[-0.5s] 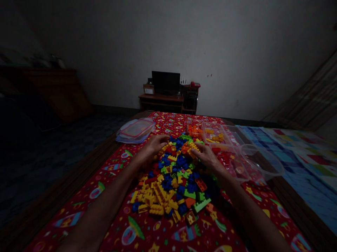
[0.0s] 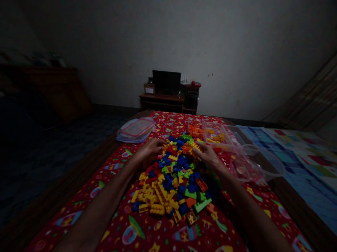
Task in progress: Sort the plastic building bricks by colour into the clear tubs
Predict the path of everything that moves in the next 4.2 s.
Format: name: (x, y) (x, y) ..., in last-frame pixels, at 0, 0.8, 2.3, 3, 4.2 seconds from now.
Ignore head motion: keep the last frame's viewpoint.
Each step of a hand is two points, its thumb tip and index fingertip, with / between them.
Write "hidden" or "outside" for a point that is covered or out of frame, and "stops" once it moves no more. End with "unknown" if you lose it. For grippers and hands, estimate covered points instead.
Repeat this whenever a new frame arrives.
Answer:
bunch of yellow bricks: (195, 148) (198, 146) (190, 148) (217, 131) (218, 138)
left hand: (163, 149)/(167, 146) (173, 160)/(175, 158) (177, 140)/(184, 134) (175, 138)/(179, 138) (180, 150)/(180, 149)
right hand: (192, 149)/(191, 142) (195, 147)/(193, 141) (186, 153)/(185, 143) (215, 128)/(218, 121) (194, 151)/(192, 147)

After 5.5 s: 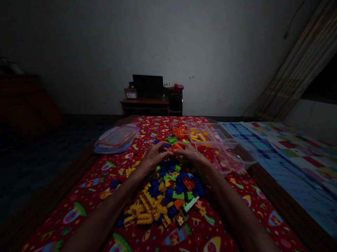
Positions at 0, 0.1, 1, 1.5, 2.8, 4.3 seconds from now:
bunch of orange bricks: (176, 147) (177, 146) (181, 143) (182, 142) (192, 136) (181, 139)
left hand: (174, 152)/(171, 146) (172, 149)/(171, 147) (172, 147)/(171, 142) (172, 143)/(168, 144) (174, 147)/(174, 147) (177, 152)/(174, 158)

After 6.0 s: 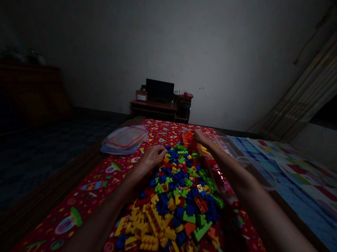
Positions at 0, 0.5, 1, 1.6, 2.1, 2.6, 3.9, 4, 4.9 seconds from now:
bunch of green bricks: hidden hidden hidden (191, 157) (199, 157) (200, 159) (190, 155) (193, 157) (223, 147)
left hand: (168, 150)/(163, 159) (165, 149)/(161, 158) (160, 152)/(159, 147) (177, 158)/(179, 157) (178, 171)/(180, 170) (182, 170)/(188, 167) (187, 160)/(185, 147) (188, 163)/(190, 148) (213, 202)/(213, 202)
right hand: (190, 136)/(189, 134) (182, 137)/(178, 135) (164, 155)/(167, 152) (195, 156)/(190, 157) (205, 163)/(199, 163) (207, 166)/(199, 161) (188, 154)/(188, 153) (186, 156)/(186, 155) (211, 144)/(210, 142)

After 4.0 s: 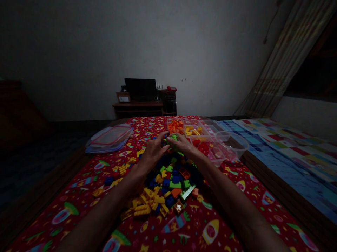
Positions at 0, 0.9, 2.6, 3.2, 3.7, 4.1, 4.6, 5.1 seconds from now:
bunch of green bricks: (173, 138) (196, 123) hidden (176, 142) (204, 114) (210, 122) (211, 134) (211, 134)
left hand: (170, 145)/(170, 132) (196, 171)/(196, 172) (180, 151)/(179, 146) (171, 141)/(167, 140) (158, 136)/(158, 135) (151, 135)/(154, 136) (154, 137)/(157, 137) (168, 152)/(170, 149)
right hand: (167, 138)/(167, 138) (186, 123)/(186, 122) unknown

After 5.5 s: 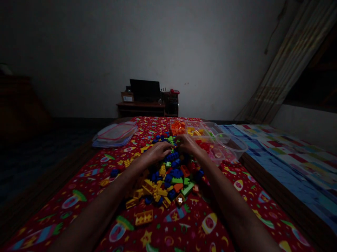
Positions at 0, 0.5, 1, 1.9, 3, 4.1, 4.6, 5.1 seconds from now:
bunch of green bricks: (174, 142) (178, 141) (176, 143) (191, 132) (174, 143) (183, 138) (182, 139) (196, 130)
left hand: (171, 151)/(175, 149) (170, 146)/(169, 148) (172, 142)/(173, 141) (162, 146)/(163, 144) (173, 146)/(172, 145) (173, 141)/(173, 137) (170, 145)/(171, 141) (155, 145)/(158, 143)
right hand: (181, 145)/(173, 141) (180, 137)/(174, 136) (176, 136)/(173, 134) (184, 127)/(187, 132) (171, 136)/(172, 144) (177, 141)/(177, 137) (177, 141)/(179, 141) (194, 132)/(194, 133)

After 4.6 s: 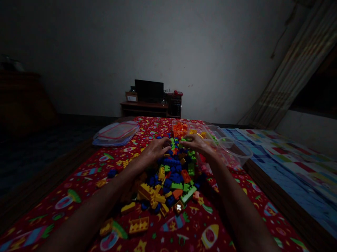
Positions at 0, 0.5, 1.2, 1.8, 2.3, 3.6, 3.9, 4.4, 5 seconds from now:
bunch of green bricks: (184, 141) (199, 132) (217, 135) stops
pile of mixed-colour bricks: (164, 178) (164, 178) (164, 178) (165, 173) (160, 165) (159, 160) (165, 169) (166, 169) (164, 171)
left hand: (171, 147)/(172, 143) (155, 146)/(159, 145) (151, 145)/(154, 144) (151, 155)/(154, 149) (140, 225)/(158, 205) (178, 189)/(182, 187) (174, 163)/(176, 163) (177, 154)/(181, 148) (166, 144)/(167, 136)
right hand: (179, 143)/(181, 144) (196, 135)/(196, 136) unknown

